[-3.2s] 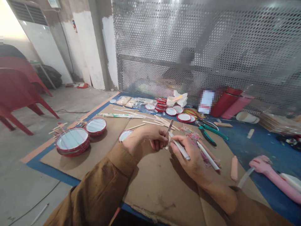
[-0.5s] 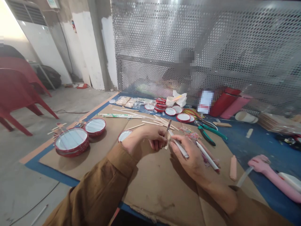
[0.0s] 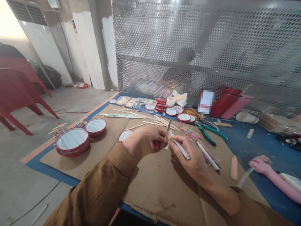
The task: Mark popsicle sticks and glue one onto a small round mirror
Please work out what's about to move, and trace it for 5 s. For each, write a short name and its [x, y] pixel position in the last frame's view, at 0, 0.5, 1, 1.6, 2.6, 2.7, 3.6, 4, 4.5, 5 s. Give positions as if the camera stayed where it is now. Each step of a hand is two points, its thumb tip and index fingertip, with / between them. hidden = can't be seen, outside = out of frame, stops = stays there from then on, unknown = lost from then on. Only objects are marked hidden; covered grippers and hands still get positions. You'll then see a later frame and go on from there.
right hand: [172, 144]/[171, 140] [172, 144]/[171, 139] [172, 144]/[171, 139] [172, 147]/[169, 149] [169, 150]/[167, 152] [169, 150]/[166, 152] [169, 151]/[166, 154] [169, 149]/[166, 151] stops

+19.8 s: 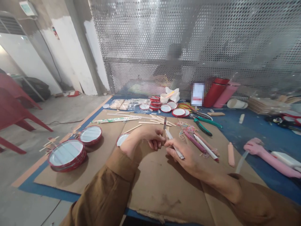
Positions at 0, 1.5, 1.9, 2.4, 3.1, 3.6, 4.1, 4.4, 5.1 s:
white marker pen: [174, 145] [175, 145] [178, 144] [184, 148] [177, 143] stops
right hand: [167, 148]/[165, 148] [169, 149]/[164, 147] [172, 147]/[167, 143] [174, 143]/[172, 148] [168, 143]/[168, 148] stops

